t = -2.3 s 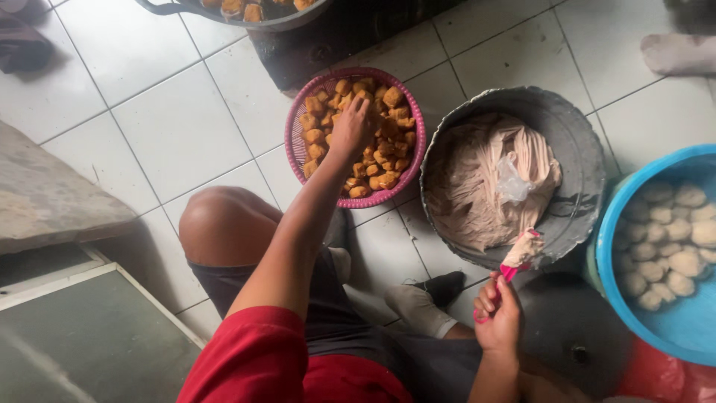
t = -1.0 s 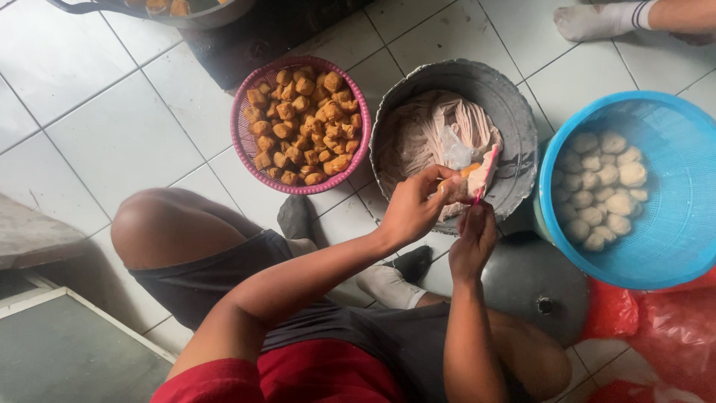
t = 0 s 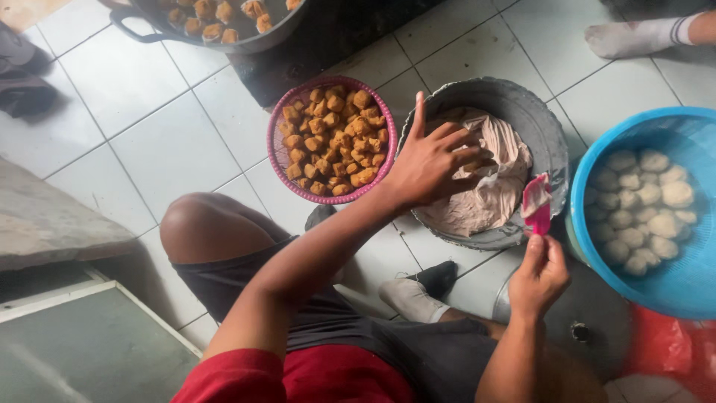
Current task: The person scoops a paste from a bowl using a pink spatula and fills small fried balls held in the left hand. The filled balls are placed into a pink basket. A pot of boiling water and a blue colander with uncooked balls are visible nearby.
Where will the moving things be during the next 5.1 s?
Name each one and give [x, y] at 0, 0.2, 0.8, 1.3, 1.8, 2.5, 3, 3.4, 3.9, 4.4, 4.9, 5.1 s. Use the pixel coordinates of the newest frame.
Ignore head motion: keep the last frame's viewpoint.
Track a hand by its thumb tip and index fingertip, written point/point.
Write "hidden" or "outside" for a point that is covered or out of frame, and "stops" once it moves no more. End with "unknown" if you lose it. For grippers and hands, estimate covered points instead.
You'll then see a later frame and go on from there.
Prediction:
pink spatula: [539, 222] [521, 216] [521, 224] [521, 223] [510, 225] [494, 226] [447, 225] [444, 229] [457, 211] [507, 204] [506, 207] [493, 224]
golden fried ball: hidden hidden [503, 177] [513, 153] [390, 109] hidden hidden hidden hidden hidden hidden hidden
golden fried ball: hidden hidden hidden hidden hidden hidden hidden hidden [392, 159] [476, 208] [464, 202] [461, 176]
left hand: [479, 182]/[483, 153] [464, 156]/[453, 156] [502, 197]/[502, 171] [521, 168]/[523, 147] [391, 108]/[391, 112] [349, 131]/[344, 120] [348, 173]/[346, 150] [343, 164]/[341, 156] [385, 161]/[384, 154] [466, 210]/[470, 194] [463, 195]/[467, 199] [465, 176]/[464, 181]
right hand: [537, 238]/[534, 234] [522, 236]/[531, 235] [530, 235]/[508, 239] [521, 232]/[498, 231] [517, 238]/[497, 244] [498, 222]/[486, 230] [456, 233]/[453, 231] [448, 239]/[442, 234] [457, 220]/[452, 225] [480, 213]/[481, 211] [488, 217]/[481, 219] [502, 225]/[475, 232]

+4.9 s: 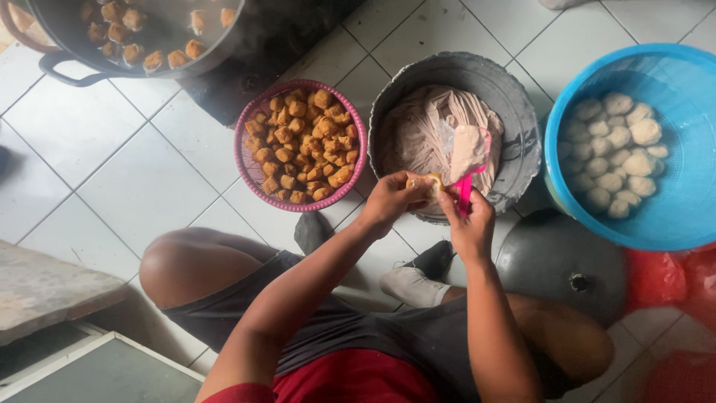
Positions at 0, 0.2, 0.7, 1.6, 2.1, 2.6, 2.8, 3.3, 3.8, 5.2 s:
pink spatula: [465, 182] [456, 202] [468, 190] [464, 205] [463, 202] [436, 196] [419, 202] [442, 219] [440, 201] [436, 193]
golden fried ball: [425, 186] [418, 161] [442, 180] [438, 177] [436, 175] [409, 147] [382, 129] [232, 38] hidden hidden
left hand: [423, 179]/[428, 182] [421, 161]/[422, 165] [432, 189]/[442, 166] [415, 165]/[414, 146] [441, 191]/[439, 168] [418, 159]/[415, 146] [384, 142]/[385, 133] [232, 63]/[235, 56] [300, 176]/[302, 159] [408, 196]/[413, 194]
right hand: [450, 196]/[446, 199] [465, 201]/[442, 213] [475, 202]/[469, 203] [471, 219]/[479, 213] [473, 219]/[453, 224] [441, 214]/[424, 222] [432, 215]/[419, 223] [450, 224]/[433, 233] [451, 213]/[451, 207] [416, 205]/[417, 196]

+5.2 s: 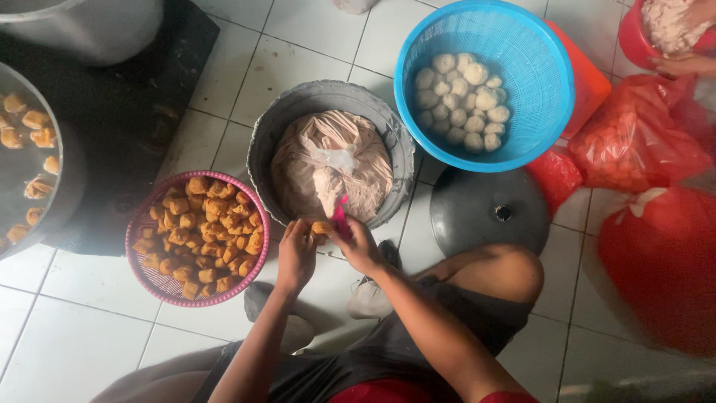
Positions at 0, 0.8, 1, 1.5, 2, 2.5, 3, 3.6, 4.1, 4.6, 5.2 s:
pink spatula: [338, 213] [355, 219] [352, 215] [358, 204] [352, 199] [352, 203] [352, 223] [378, 211] [378, 211] [399, 212] [370, 200]
golden fried ball: [321, 228] [312, 204] [319, 197] [328, 203] [290, 197] [298, 192] [307, 186] [177, 221] hidden hidden hidden
left hand: [314, 230]/[318, 226] [308, 202]/[311, 206] [318, 206]/[314, 202] [325, 220]/[312, 184] [299, 209]/[289, 187] [300, 207]/[298, 185] [316, 196]/[308, 176] [178, 213]/[183, 212] [144, 229]/[137, 222] [225, 236]/[204, 220] [238, 207]/[228, 203]
right hand: [325, 234]/[324, 225] [361, 219]/[348, 237] [360, 222]/[348, 235] [361, 216]/[367, 213] [361, 214]/[369, 209] [362, 218]/[364, 217] [359, 227]/[348, 240] [384, 217]/[375, 228] [386, 210]/[372, 224] [405, 210]/[391, 221] [367, 212]/[361, 218]

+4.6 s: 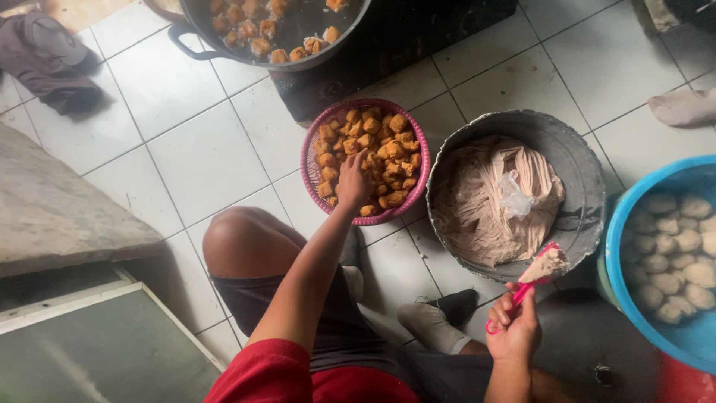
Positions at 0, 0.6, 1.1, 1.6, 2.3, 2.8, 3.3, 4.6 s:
pink spatula: [526, 285] [518, 257] [538, 260] [542, 255] [530, 253] [539, 245] [548, 260] [516, 273]
golden fried ball: hidden hidden [501, 260] [492, 256] [501, 209] [529, 239] [525, 235] [528, 228]
left hand: [366, 175]/[365, 151] [403, 165]/[398, 156] [489, 258]/[493, 250] [488, 258]/[493, 258] [508, 214]/[505, 213] [519, 249]/[534, 220] [524, 257]/[529, 223] [528, 251]/[535, 216]
right hand: [533, 289]/[510, 286] [506, 263]/[494, 262] [508, 262]/[509, 263] [510, 261]/[511, 258] [537, 263]/[501, 259] [536, 263]/[523, 256] [539, 273]/[543, 268] [519, 280]/[492, 278]

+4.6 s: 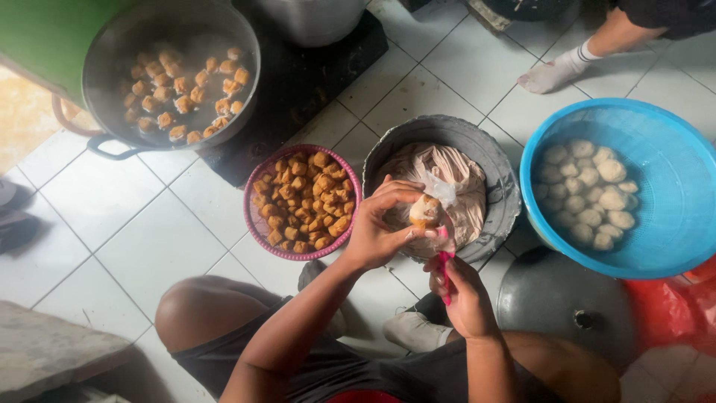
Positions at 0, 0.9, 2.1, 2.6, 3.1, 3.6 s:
pink spatula: [444, 256] [472, 256] [419, 265] [436, 250] [446, 242] [443, 240]
golden fried ball: [424, 213] [222, 126] hidden hidden hidden hidden
left hand: [431, 233]/[426, 202] [227, 125]/[217, 127] [307, 209]/[307, 201] [326, 230]/[318, 216] [330, 236]/[332, 231] [405, 231]/[412, 226]
right hand: [447, 262]/[427, 269] [480, 255]/[456, 263] [430, 274]/[425, 266] [438, 261]/[432, 257] [445, 254]/[440, 249] [427, 241]/[428, 240]

